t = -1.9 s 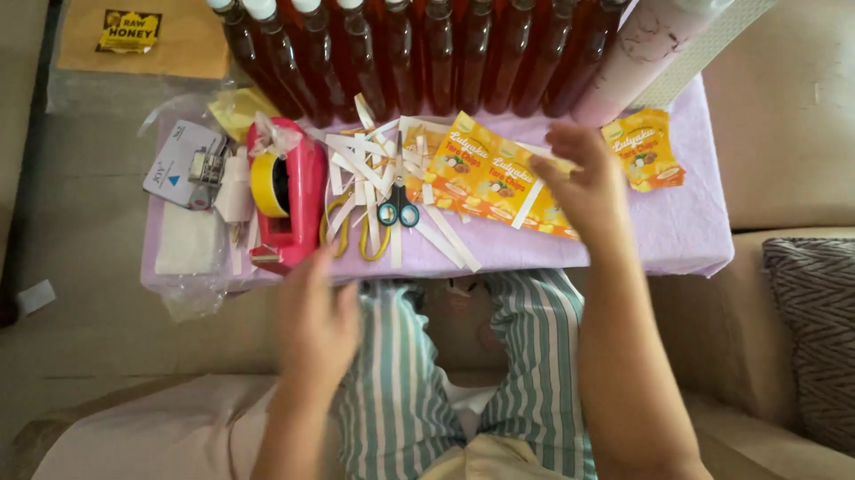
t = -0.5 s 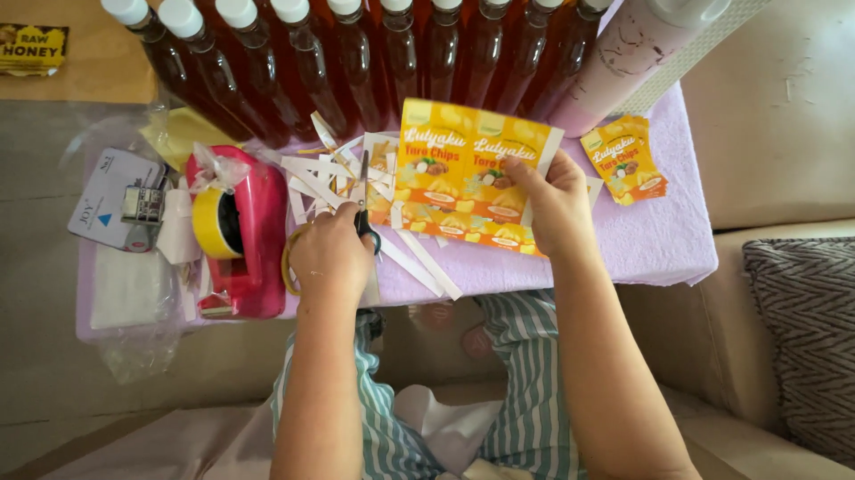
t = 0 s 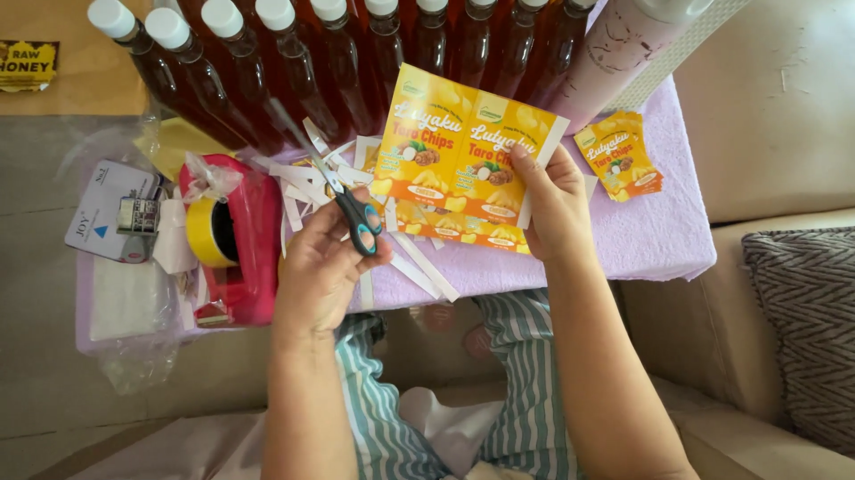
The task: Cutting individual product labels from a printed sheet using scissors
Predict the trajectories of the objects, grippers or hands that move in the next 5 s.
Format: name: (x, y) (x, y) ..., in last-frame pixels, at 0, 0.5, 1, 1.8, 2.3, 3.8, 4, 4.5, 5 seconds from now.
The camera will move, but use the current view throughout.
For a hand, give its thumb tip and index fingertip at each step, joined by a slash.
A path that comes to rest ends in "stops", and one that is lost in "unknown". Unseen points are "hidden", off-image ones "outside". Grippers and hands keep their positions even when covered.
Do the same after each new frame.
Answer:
black-handled scissors: (346, 200) (335, 185) (365, 189) (458, 216) (458, 214) (459, 215) (462, 216) (454, 218) (454, 218)
yellow taro chips label with white margin: (505, 160) (510, 162) (542, 137) (535, 133) (533, 134) (536, 133) (536, 132) (515, 141) (515, 141)
yellow taro chips label: (422, 140) (414, 145) (454, 122) (446, 115) (443, 117) (442, 118) (440, 118) (421, 134) (420, 133)
left hand: (371, 238)/(359, 193) (382, 194)/(352, 173) (424, 215)/(385, 188) (468, 255)/(447, 201) (467, 249)/(450, 200) (464, 250)/(450, 213) (470, 249)/(454, 213) (469, 241)/(451, 206) (465, 240)/(449, 206)
right hand: (516, 144)/(512, 137) (535, 155)/(524, 137) (500, 162)/(493, 171) (497, 156)/(503, 137) (493, 156)/(501, 134) (492, 156)/(501, 140) (491, 156)/(497, 142) (477, 166)/(482, 149) (476, 168)/(484, 146)

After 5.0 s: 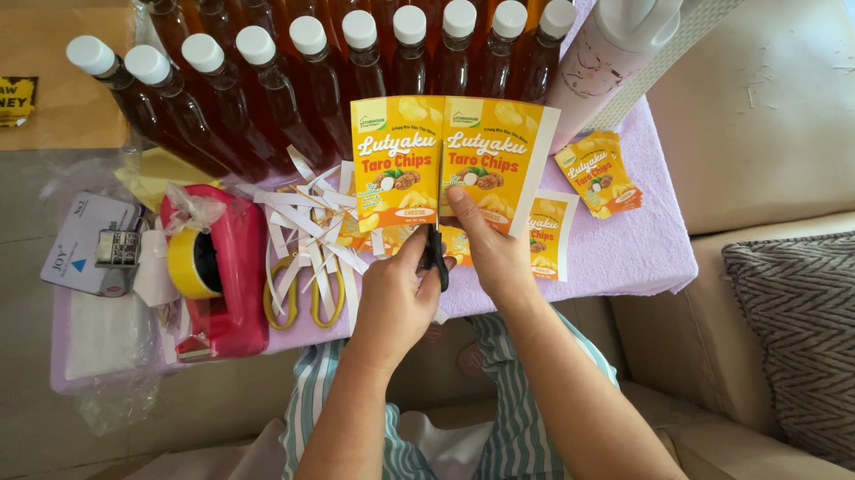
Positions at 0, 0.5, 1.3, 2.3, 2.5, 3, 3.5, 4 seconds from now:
black-handled scissors: (436, 240) (433, 243) (432, 256) (433, 256) (433, 256) (427, 216) (456, 229) (453, 231)
yellow taro chips label with white margin: (493, 163) (486, 167) (473, 172) (462, 178) (461, 178) (463, 176) (528, 143) (524, 145)
yellow taro chips label: (397, 160) (392, 168) (378, 186) (371, 204) (373, 202) (375, 214) stops
left hand: (448, 261)/(432, 227) (446, 262)/(434, 235) (453, 255)/(438, 236) (444, 248)/(424, 218) (446, 248)/(421, 209) (452, 245)/(414, 177) (468, 275)/(450, 200) (463, 271)/(449, 199)
right hand: (456, 190)/(463, 169) (448, 194)/(464, 168) (428, 207)/(443, 180) (425, 210)/(432, 203) (426, 212)/(436, 203) (433, 205)/(443, 193) (487, 169)/(493, 154) (484, 170)/(493, 157)

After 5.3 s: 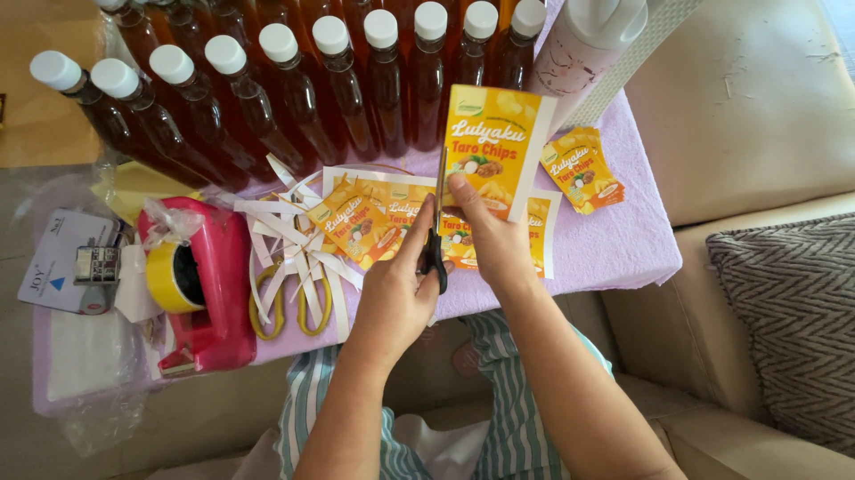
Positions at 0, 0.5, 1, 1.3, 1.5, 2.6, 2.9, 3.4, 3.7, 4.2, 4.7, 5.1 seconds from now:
black-handled scissors: (436, 229) (431, 230) (421, 225) (419, 226) (420, 227) (402, 217) (395, 215) (346, 197) (331, 191) (423, 224) (431, 229) (431, 229)
yellow taro chips label with white margin: (494, 151) (486, 155) (463, 166) (461, 166) (461, 167) (438, 176) (432, 177) (429, 192) (413, 171) (500, 142) stops
left hand: (447, 269)/(428, 201) (443, 266)/(422, 197) (439, 259)/(408, 189) (438, 258)/(406, 189) (438, 257)/(405, 189) (426, 246)/(387, 175) (421, 243)/(381, 171) (391, 226)/(331, 182) (378, 218)/(320, 178) (448, 256)/(415, 199) (448, 258)/(420, 207) (449, 258)/(421, 208)
right hand: (455, 177)/(467, 161) (448, 181)/(460, 159) (421, 195)/(433, 178) (420, 196)/(430, 179) (420, 197)/(428, 179) (406, 211)/(412, 196) (399, 214)/(404, 201) (435, 213)/(437, 205) (436, 206)/(443, 189) (461, 171)/(454, 177) (457, 174)/(449, 173) (456, 176)/(449, 175)

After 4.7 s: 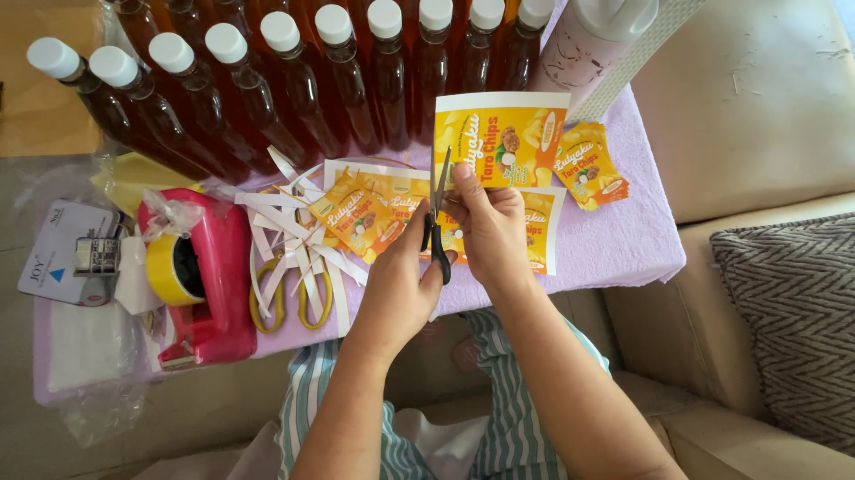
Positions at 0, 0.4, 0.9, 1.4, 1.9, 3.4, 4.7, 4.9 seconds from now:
black-handled scissors: (434, 224) (434, 224) (434, 224) (434, 223) (434, 224) (419, 220) (350, 193) (354, 191)
yellow taro chips label with white margin: (500, 140) (502, 141) (501, 141) (501, 142) (500, 144) (471, 156) (441, 175) (439, 172)
left hand: (452, 254)/(424, 201) (452, 253)/(424, 202) (452, 254)/(425, 204) (451, 254)/(426, 206) (450, 253)/(428, 208) (447, 240)/(420, 197) (386, 216)/(354, 183) (392, 220)/(362, 185)
right hand: (461, 168)/(454, 167) (461, 170)/(453, 169) (461, 169)/(453, 170) (460, 170)/(452, 171) (461, 170)/(452, 173) (432, 182)/(429, 182) (434, 214)/(431, 186) (437, 210)/(431, 179)

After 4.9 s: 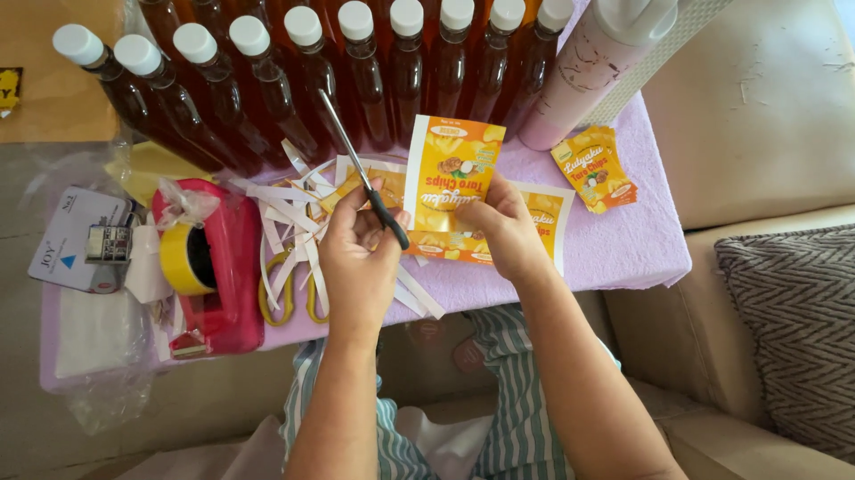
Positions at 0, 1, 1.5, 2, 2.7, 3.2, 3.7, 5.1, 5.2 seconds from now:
black-handled scissors: (369, 187) (458, 227) (455, 225) (455, 224) (456, 223) (454, 223) (448, 228) (426, 235) (426, 243)
yellow taro chips label with white margin: (453, 171) (503, 132) (501, 134) (503, 136) (504, 137) (497, 139) (488, 142) (453, 152) (461, 160)
white paper edge strip: hidden hidden hidden hidden (458, 134) (453, 137) (444, 143) (410, 164) (417, 170)
left hand: (406, 216)/(377, 181) (459, 261)/(443, 204) (454, 257)/(442, 204) (456, 258)/(443, 207) (460, 256)/(448, 208) (457, 254)/(453, 208) (450, 253)/(445, 207) (440, 240)/(413, 182) (439, 247)/(417, 184)
right hand: (450, 208)/(444, 177) (478, 169)/(468, 170) (472, 171)/(463, 168) (472, 167)/(464, 165) (475, 170)/(469, 168) (469, 175)/(466, 171) (456, 178)/(454, 177) (424, 195)/(438, 179) (446, 179)/(472, 148)

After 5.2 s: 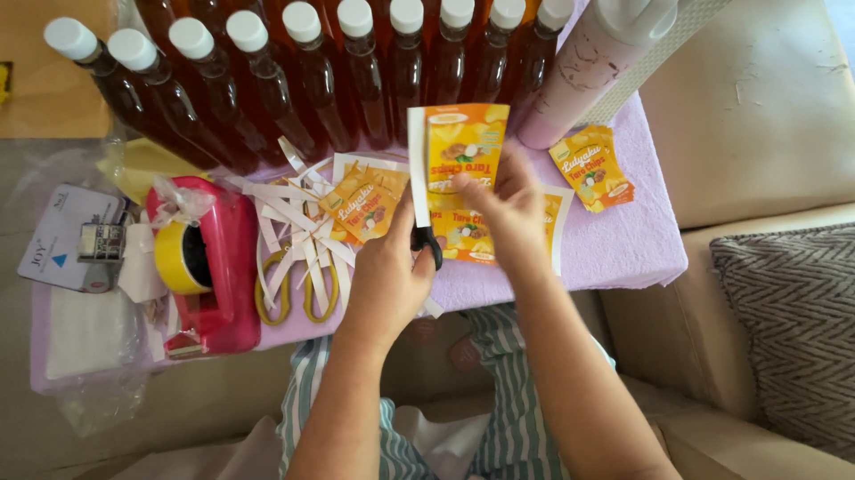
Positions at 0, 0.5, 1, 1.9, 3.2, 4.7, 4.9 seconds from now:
black-handled scissors: (425, 240) (442, 257) (441, 253) (437, 255) (437, 250) (272, 188) (268, 189)
yellow taro chips label with white margin: (461, 157) (494, 189) (492, 191) (487, 193) (485, 202) (586, 168) (586, 168)
white paper edge strip: (417, 167) (454, 190) (452, 187) (448, 190) (441, 204) (373, 215) (373, 215)
left hand: (438, 245)/(416, 181) (445, 270)/(447, 197) (441, 268)/(442, 194) (434, 268)/(438, 195) (438, 267)/(439, 195) (322, 207)/(252, 175) (320, 206)/(250, 176)
right hand: (446, 176)/(471, 145) (480, 163)/(507, 130) (485, 160)/(520, 119) (479, 166)/(509, 126) (465, 176)/(491, 134) (500, 195)/(522, 166) (405, 226)/(420, 195)

